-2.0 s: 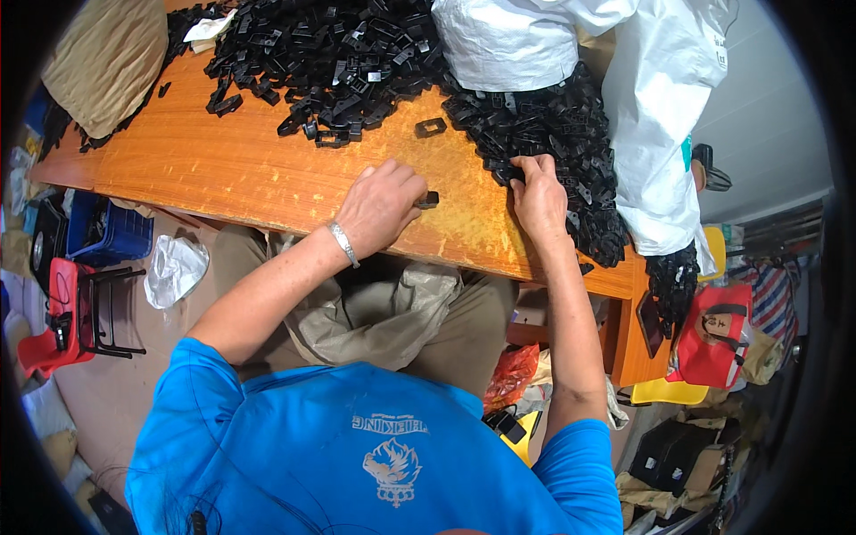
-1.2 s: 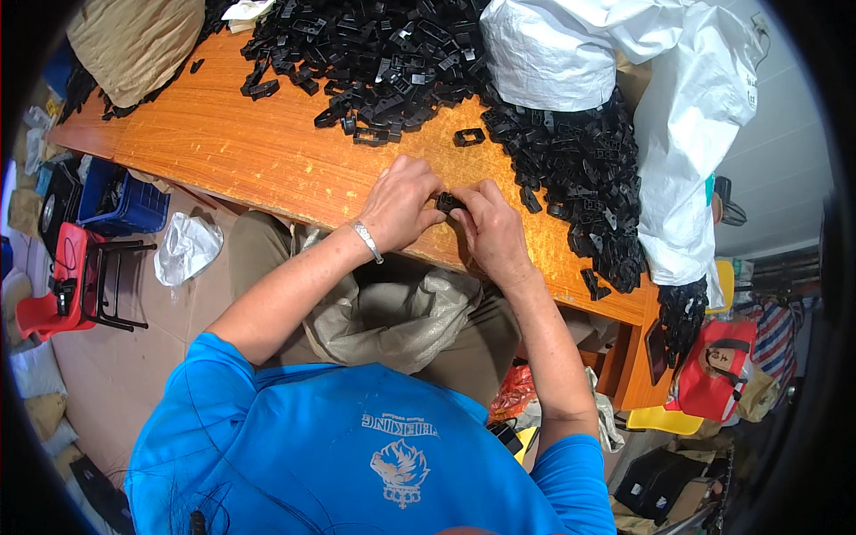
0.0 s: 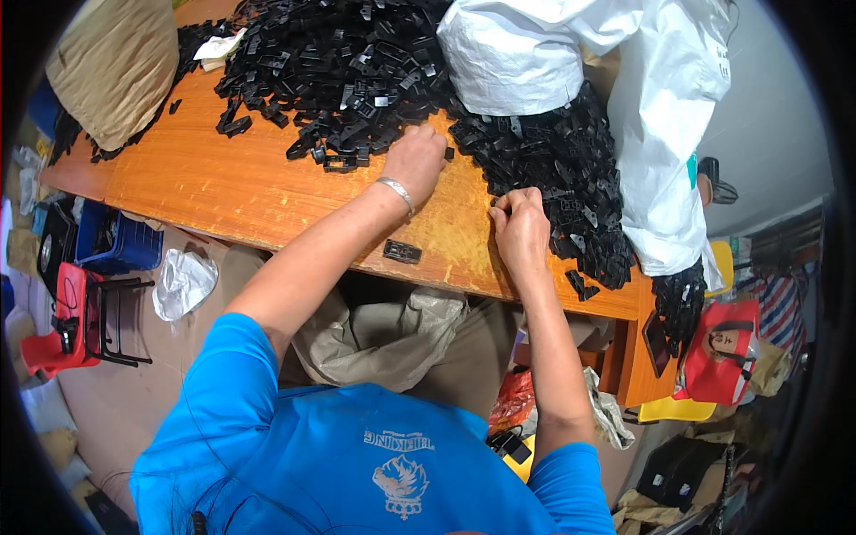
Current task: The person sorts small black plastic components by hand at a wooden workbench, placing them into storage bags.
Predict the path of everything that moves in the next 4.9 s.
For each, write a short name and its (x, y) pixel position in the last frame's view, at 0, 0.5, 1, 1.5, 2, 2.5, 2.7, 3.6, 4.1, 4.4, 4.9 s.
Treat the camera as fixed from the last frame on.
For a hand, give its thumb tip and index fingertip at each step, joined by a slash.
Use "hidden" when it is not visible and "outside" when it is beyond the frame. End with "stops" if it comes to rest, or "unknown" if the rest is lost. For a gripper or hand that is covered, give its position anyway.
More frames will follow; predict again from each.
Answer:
black plastic buckle frame: (401, 251) (401, 251) (401, 251) (401, 251) (372, 277) hidden hidden hidden hidden hidden hidden
black plastic buckle insert: (403, 251) (403, 251) (403, 251) (403, 251) (373, 277) hidden hidden hidden hidden hidden hidden
black plastic buckle frame: (443, 152) (436, 204) (443, 203) (433, 207) hidden hidden hidden hidden hidden hidden hidden
black plastic buckle insert: (499, 203) (496, 223) (451, 205) (433, 209) hidden hidden hidden hidden hidden hidden hidden
black plastic buckle frame: hidden hidden hidden hidden (364, 169) (417, 201) (421, 208) (425, 213) (422, 215) (426, 220) hidden
black plastic buckle insert: hidden hidden hidden hidden hidden (507, 191) (490, 202) (441, 210) (427, 213) (427, 219) hidden
left hand: (443, 165)/(443, 150) (431, 217)/(434, 194) (428, 213)/(426, 194) (429, 214)/(428, 197) (361, 179)/(363, 162) (410, 210)/(418, 193) (412, 215)/(424, 196) (413, 220)/(409, 194) (417, 208)/(408, 204) (419, 213)/(410, 212) (322, 169)/(320, 147)
right hand: (500, 210)/(509, 208) (489, 237)/(508, 231) (448, 213)/(453, 193) (446, 224)/(444, 201) (395, 293)/(386, 266) (506, 197)/(511, 180) (492, 208)/(498, 189) (442, 223)/(445, 203) (431, 223)/(429, 202) (429, 231)/(430, 210) (441, 241)/(448, 227)

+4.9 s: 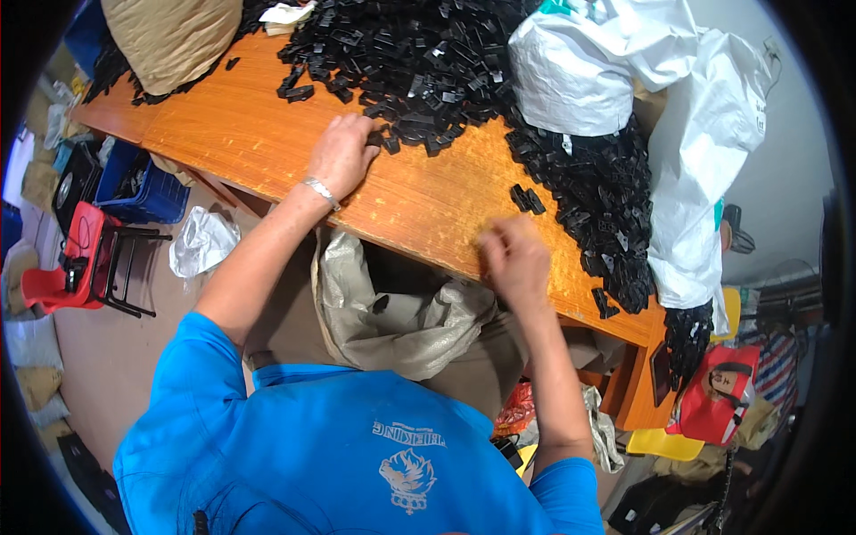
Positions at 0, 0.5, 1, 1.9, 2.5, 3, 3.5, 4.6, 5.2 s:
black plastic buckle frame: (373, 138) (453, 194) (449, 196) (440, 201) (390, 309) hidden hidden hidden hidden
black plastic buckle insert: (520, 198) (517, 202) (463, 198) (443, 202) (390, 309) hidden hidden hidden hidden
black plastic buckle frame: hidden (392, 138) (392, 138) (392, 138) (391, 143) (395, 157) (458, 208) (450, 207) hidden
black plastic buckle insert: (535, 201) (535, 201) (535, 201) (535, 201) (535, 201) (530, 200) (507, 214) (454, 207) hidden
left hand: (378, 151)/(380, 129) (456, 207)/(457, 182) (445, 211)/(446, 189) (436, 213)/(436, 192) (388, 152)/(396, 139) (399, 168)/(395, 154) (451, 216)/(452, 202) (443, 200)/(432, 194) (420, 162)/(418, 146)
right hand: (485, 240)/(494, 227) (518, 208)/(530, 201) (464, 209)/(467, 190) (455, 225)/(453, 192) (479, 257)/(479, 244) (527, 210)/(542, 212) (518, 217)/(523, 211) (450, 218)/(456, 201) (470, 295)/(474, 280)

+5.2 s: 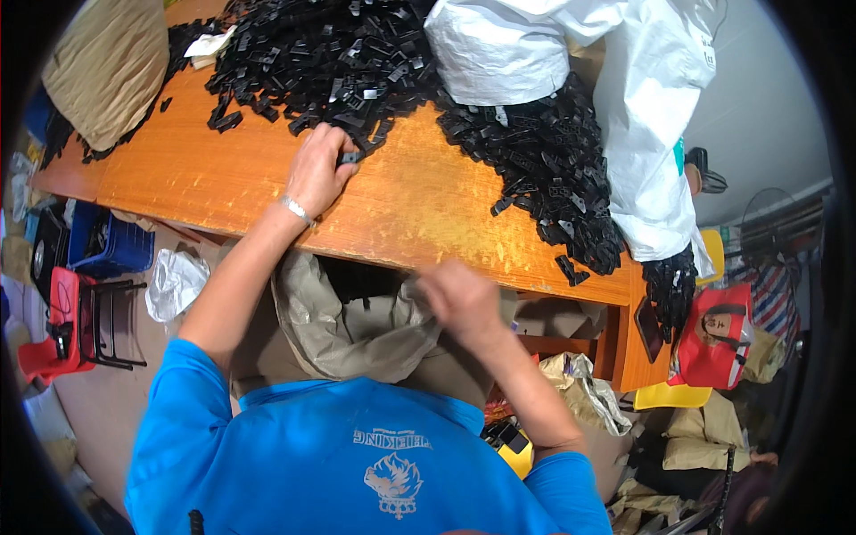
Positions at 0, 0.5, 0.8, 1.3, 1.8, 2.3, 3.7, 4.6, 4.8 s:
black plastic buckle frame: (348, 156) (404, 208) (402, 209) (395, 207) (399, 216) (348, 317) hidden hidden hidden
black plastic buckle insert: (502, 205) (477, 211) (470, 213) (400, 208) (400, 217) (348, 317) hidden hidden hidden
black plastic buckle insert: hidden hidden hidden hidden hidden hidden (456, 224) (403, 223) (401, 230)
left hand: (352, 166)/(346, 150) (402, 223)/(405, 198) (391, 221)/(392, 198) (393, 223)/(391, 204) (393, 210)/(385, 204) (360, 143)/(365, 136) (392, 220)/(400, 201) (397, 215)/(389, 210) (391, 219)/(386, 210)
right hand: (425, 287)/(426, 272) (478, 215)/(476, 201) (465, 219)/(468, 202) (401, 220)/(401, 200) (400, 227)/(401, 202) (373, 303)/(368, 282) (458, 234)/(462, 217) (406, 231)/(405, 209) (405, 241)/(405, 219)

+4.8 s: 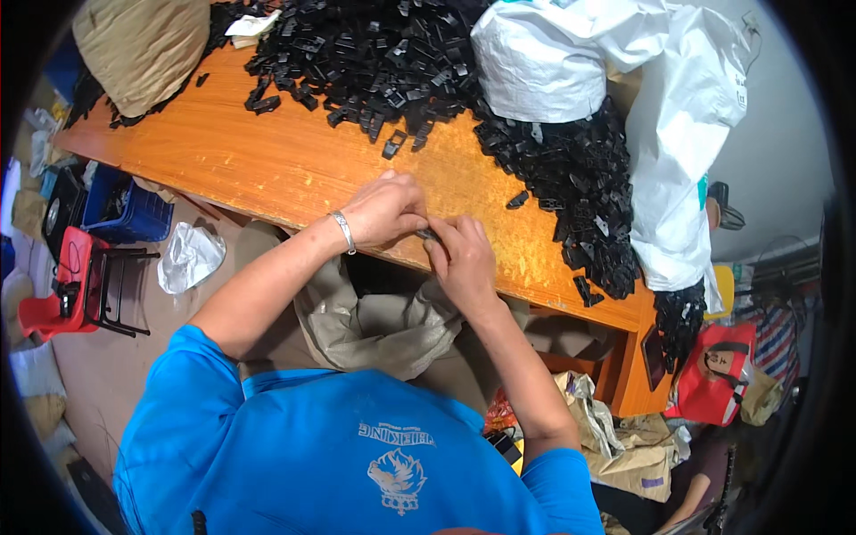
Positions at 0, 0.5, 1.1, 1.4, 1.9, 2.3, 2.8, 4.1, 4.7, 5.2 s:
black plastic buckle frame: (393, 144) (413, 172) (437, 207) (435, 206) (439, 207) (444, 211) (431, 227) (420, 231) stops
black plastic buckle insert: (518, 199) (516, 199) (490, 228) (488, 219) (448, 207) (447, 211) (431, 227) (420, 231) stops
black plastic buckle frame: hidden hidden (429, 142) (429, 142) (429, 142) (429, 142) (429, 142) (431, 168) (435, 165) (443, 191)
left hand: (419, 220)/(415, 211) (407, 149)/(393, 132) (429, 214)/(435, 193) (424, 216)/(430, 191) (427, 218)/(428, 196) (433, 212)/(427, 202) (425, 213)/(416, 207) (428, 178)/(458, 148) (435, 174)/(437, 158) (438, 199)/(448, 181)
right hand: (430, 244)/(433, 222) (511, 199)/(523, 186) (496, 229)/(496, 216) (494, 230)/(501, 218) (449, 219)/(456, 207) (446, 221)/(454, 215) (478, 247)/(486, 228) (524, 227)/(564, 210) (507, 214)/(535, 191) (519, 214)/(538, 189)

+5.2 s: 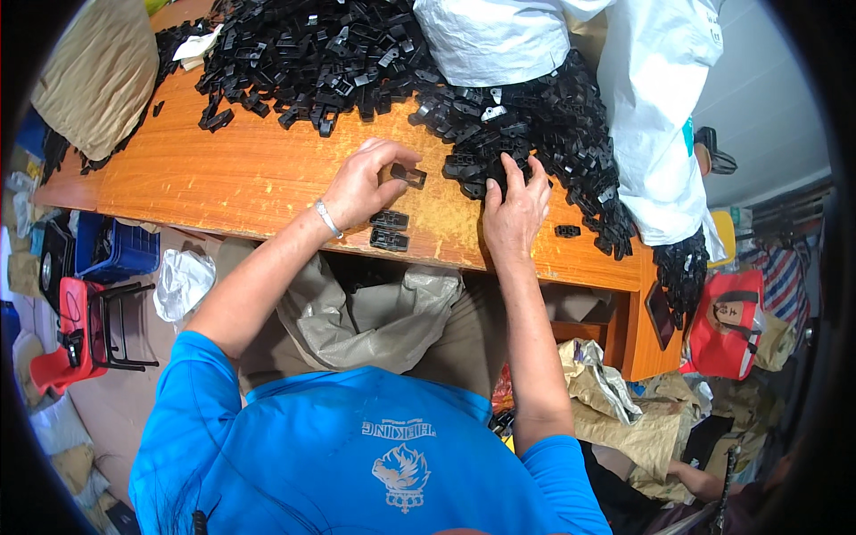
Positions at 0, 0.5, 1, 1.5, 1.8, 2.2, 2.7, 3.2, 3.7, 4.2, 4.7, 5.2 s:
black plastic buckle frame: (408, 174) (410, 176) (411, 175) (407, 196) (409, 196) (408, 203) (355, 315) hidden hidden hidden hidden hidden
black plastic buckle insert: hidden (476, 192) (458, 203) (429, 194) (415, 196) (410, 204) (355, 315) hidden hidden hidden hidden hidden
black plastic buckle frame: hidden hidden hidden hidden hidden hidden hidden (368, 154) (402, 194) (397, 192) (395, 198) (359, 309)
black plastic buckle insert: hidden hidden hidden hidden (473, 232) (473, 232) (473, 232) (465, 230) (445, 221) (400, 192) (396, 197) (359, 309)
left hand: (403, 184)/(410, 163) (394, 273)/(395, 250) (402, 182)/(404, 161) (402, 207)/(406, 185) (405, 209)/(410, 189) (405, 201)/(399, 192) (339, 127)/(327, 117) (372, 168)/(363, 140) (387, 202)/(388, 182) (388, 202)/(388, 184) (386, 188)/(378, 190) (318, 142)/(312, 113)
right hand: (493, 185)/(509, 156) (478, 203)/(484, 184) (459, 217)/(472, 204) (431, 204)/(437, 183) (417, 207)/(421, 188) (416, 217)/(414, 194) (416, 282)/(417, 269) (474, 236)/(471, 221) (454, 232)/(454, 208) (407, 206)/(410, 187) (395, 214)/(398, 187) (471, 199)/(466, 177)

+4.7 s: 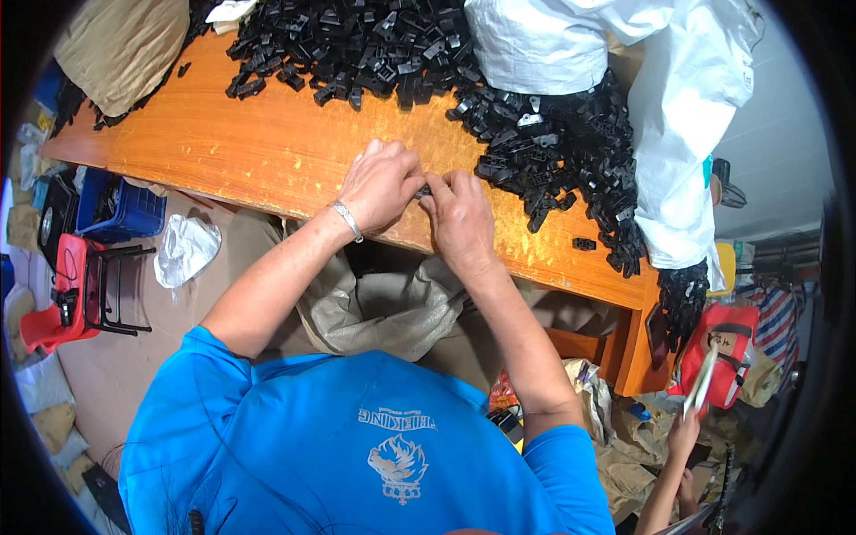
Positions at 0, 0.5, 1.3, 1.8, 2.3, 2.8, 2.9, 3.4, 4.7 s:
black plastic buckle frame: (424, 190) (375, 297) hidden hidden hidden hidden hidden hidden hidden
black plastic buckle insert: (427, 190) (375, 297) hidden hidden hidden hidden hidden hidden hidden
black plastic buckle frame: hidden hidden (417, 171) (425, 189) (424, 188) (406, 234) (409, 251) hidden hidden
black plastic buckle insert: hidden (496, 177) (460, 215) (446, 190) (429, 189) (408, 234) (409, 251) hidden hidden
black plastic buckle frame: hidden hidden (373, 100) (373, 100) (373, 100) (373, 100) (375, 105) (387, 128) (405, 182)
black plastic buckle insert: hidden hidden hidden hidden hidden hidden hidden (475, 188) (410, 185)
left hand: (417, 179)/(408, 180) (353, 124)/(351, 94) (410, 180)/(427, 156) (415, 201)/(418, 173) (417, 198)/(412, 181) (391, 183)/(389, 171) (381, 142)/(380, 126) (389, 139)/(379, 122) (401, 193)/(403, 166)
right hand: (423, 206)/(429, 180) (499, 201)/(498, 179) (451, 219)/(466, 203) (443, 202)/(450, 183) (430, 203)/(431, 181) (429, 230)/(431, 205) (467, 204)/(469, 185) (480, 195)/(490, 185) (418, 196)/(416, 163)

